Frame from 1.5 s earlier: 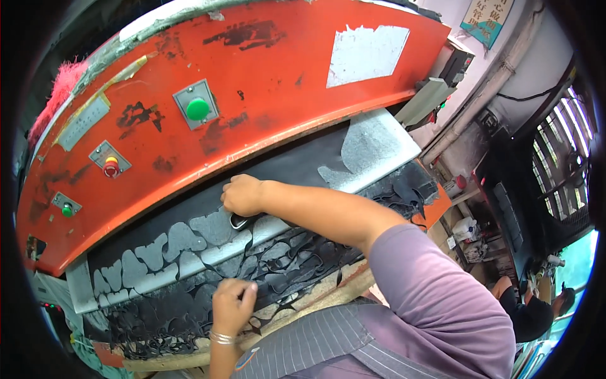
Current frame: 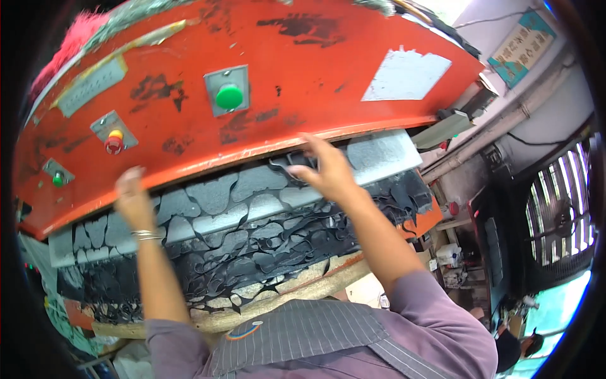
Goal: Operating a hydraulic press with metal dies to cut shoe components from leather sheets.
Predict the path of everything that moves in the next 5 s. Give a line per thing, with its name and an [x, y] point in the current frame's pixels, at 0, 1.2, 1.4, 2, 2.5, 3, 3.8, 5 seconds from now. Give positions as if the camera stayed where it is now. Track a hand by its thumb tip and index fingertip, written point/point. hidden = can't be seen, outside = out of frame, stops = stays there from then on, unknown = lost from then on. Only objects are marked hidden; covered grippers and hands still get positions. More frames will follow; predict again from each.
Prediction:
metal cutting die: [290, 164] [290, 164] [292, 169] [291, 312] outside [221, 375] [164, 294] [164, 294]
black leather sheet: [232, 172] [232, 172] [232, 172] [232, 172] [232, 172] [232, 172] [183, 188] [191, 158]
stack of black cut leather pieces: hidden hidden hidden [250, 291] outside outside outside outside
sliding press table with white cutting board and wooden handle: [246, 232] [254, 231] [271, 230] [251, 217] stops
left hand: [133, 174]/[134, 169] [249, 307]/[244, 302] [263, 290]/[259, 285] [263, 293]/[252, 276] outside outside outside [75, 219]/[71, 222]
right hand: [289, 171]/[304, 134] [280, 285]/[271, 263] [284, 195]/[272, 158] [286, 327]/[263, 286] outside [203, 243]/[221, 218] [305, 160]/[319, 147] [328, 160]/[327, 151]

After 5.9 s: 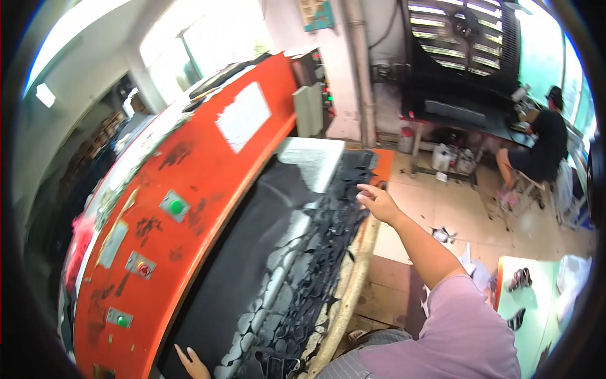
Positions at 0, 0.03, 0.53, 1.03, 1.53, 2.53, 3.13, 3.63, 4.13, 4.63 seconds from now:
metal cutting die: [277, 366] [277, 366] [277, 366] [277, 366] [277, 366] outside outside outside stops
black leather sheet: [237, 265] [235, 262] [244, 308] stops
left hand: [191, 347]/[178, 343] [188, 341]/[176, 336] [226, 293]/[214, 281] [235, 312]/[223, 298] [196, 332]/[206, 313] outside outside outside outside outside
right hand: [360, 198]/[360, 187] [369, 196]/[369, 184] [435, 239]/[431, 238] [365, 312]/[365, 310] [382, 294]/[379, 291] [286, 361]/[277, 363] [262, 369]/[264, 364] [210, 378]/[212, 373] outside/[211, 376] outside

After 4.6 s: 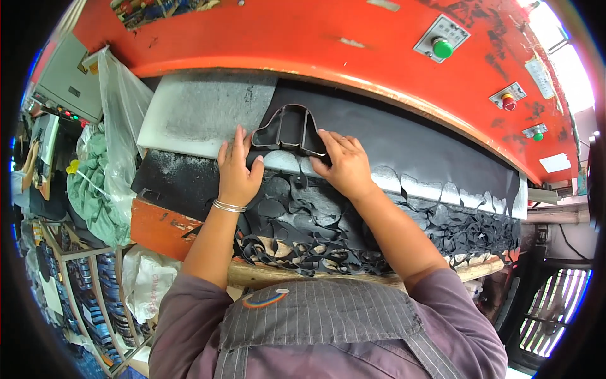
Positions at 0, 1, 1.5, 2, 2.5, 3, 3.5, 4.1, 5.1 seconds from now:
metal cutting die: [291, 132] [266, 168] [243, 203] [295, 114] [347, 128] [347, 133] [353, 135] hidden [365, 166]
sliding press table with white cutting board and wooden handle: [346, 199] [348, 180] [332, 185] [358, 197] stops
left hand: [257, 160]/[238, 126] [338, 268]/[321, 269] [305, 279]/[295, 279] [260, 220]/[260, 213] [306, 144]/[304, 116] [307, 142]/[305, 118] [316, 131]/[308, 108] [421, 203]/[399, 212] [351, 253]/[346, 223]
right hand: [316, 159]/[323, 130] [563, 215]/[565, 206] [290, 201]/[268, 194] [299, 98]/[303, 95] [361, 136]/[381, 128] [352, 161]/[367, 136] [400, 162]/[427, 125] [511, 189]/[518, 181] [342, 147]/[326, 144]

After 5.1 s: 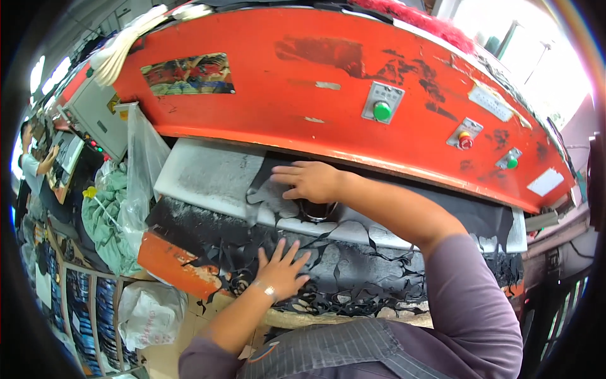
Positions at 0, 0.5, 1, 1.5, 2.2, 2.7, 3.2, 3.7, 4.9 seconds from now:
metal cutting die: [317, 205] [351, 195] [353, 199] [352, 203] [352, 203] [352, 203] [353, 202] [387, 202] hidden
sliding press table with white cutting board and wooden handle: [336, 251] [336, 251] [336, 251] [336, 251] [336, 251] [339, 240] [359, 253] stops
left hand: [308, 278]/[306, 253] [318, 230]/[315, 204] [325, 216]/[319, 192] [320, 215]/[311, 189] [339, 288]/[325, 288] [337, 314]/[329, 308] [322, 242]/[321, 232] [362, 212]/[355, 182] [385, 197]/[372, 209]
right hand: [296, 190]/[286, 187] [369, 190]/[372, 191] [372, 225]/[378, 202] [369, 221]/[386, 192] [387, 293]/[392, 267] [350, 324]/[351, 310] [347, 185]/[344, 183] [398, 208]/[411, 202] [507, 182]/[524, 174]

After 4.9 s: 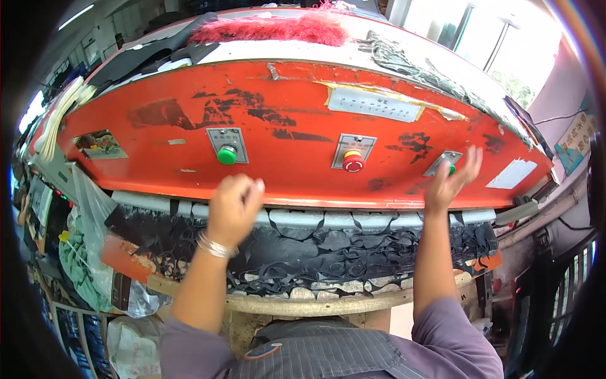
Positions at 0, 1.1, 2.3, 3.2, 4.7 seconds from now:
metal cutting die: hidden [312, 208] [345, 202] hidden [373, 196]
left hand: [264, 192]/[255, 205] [308, 281]/[302, 261] [310, 225]/[309, 197] [304, 286]/[297, 284] [351, 210]/[344, 185]
right hand: [436, 163]/[461, 151] [293, 205]/[292, 201] [360, 221]/[366, 201] [343, 297]/[342, 275] [386, 203]/[394, 194]

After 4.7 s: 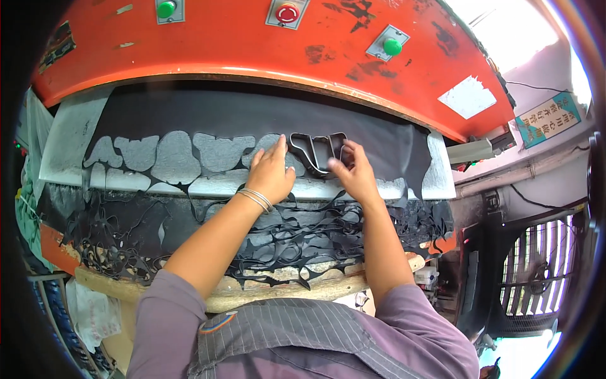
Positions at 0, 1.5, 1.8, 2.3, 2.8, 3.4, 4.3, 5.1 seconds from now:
metal cutting die: [318, 153] hidden hidden [318, 169] [353, 153] [358, 162] hidden [360, 166]
sliding press table with white cutting board and wooden handle: [251, 213] [251, 213] [255, 215] [259, 212] [285, 219] [285, 219] [285, 219] [289, 215]
left hand: [290, 170]/[281, 137] [225, 242]/[218, 251] [275, 294]/[269, 286] [270, 290]/[265, 286] [325, 183]/[320, 153] [326, 178]/[322, 158] [116, 75]/[113, 100] [329, 289]/[319, 283]
right hand: [335, 162]/[345, 152] [343, 238]/[344, 214] [292, 302]/[292, 283] [298, 160]/[292, 159] [366, 147]/[366, 145] [368, 185]/[373, 161] [401, 140]/[419, 137] [347, 278]/[345, 264]

